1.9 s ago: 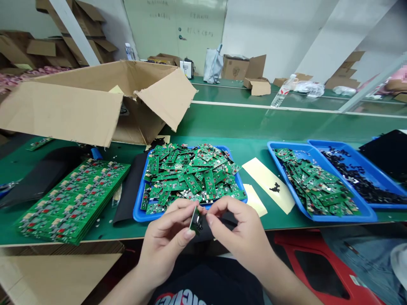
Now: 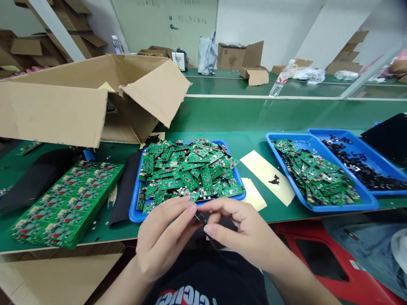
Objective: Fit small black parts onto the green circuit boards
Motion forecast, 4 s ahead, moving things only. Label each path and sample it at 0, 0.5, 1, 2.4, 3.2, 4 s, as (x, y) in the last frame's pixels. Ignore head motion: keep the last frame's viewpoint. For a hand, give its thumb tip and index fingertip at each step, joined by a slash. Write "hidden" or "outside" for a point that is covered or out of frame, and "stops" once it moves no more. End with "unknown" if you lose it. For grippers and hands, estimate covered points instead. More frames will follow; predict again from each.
small green circuit board: (200, 218) (199, 221) (197, 220) (201, 207) (201, 207) (202, 223)
thin black strip: (212, 241) (225, 248) hidden hidden hidden (224, 220)
left hand: (193, 220)/(201, 209) (193, 221)/(199, 210) (196, 226)/(200, 205) (195, 214)/(202, 205) (195, 211)/(203, 206) (192, 210)/(196, 207)
right hand: (205, 230)/(195, 212) (208, 225)/(198, 216) (205, 221)/(203, 224) (208, 210)/(202, 217) (208, 207)/(202, 216) (216, 236)/(217, 218)

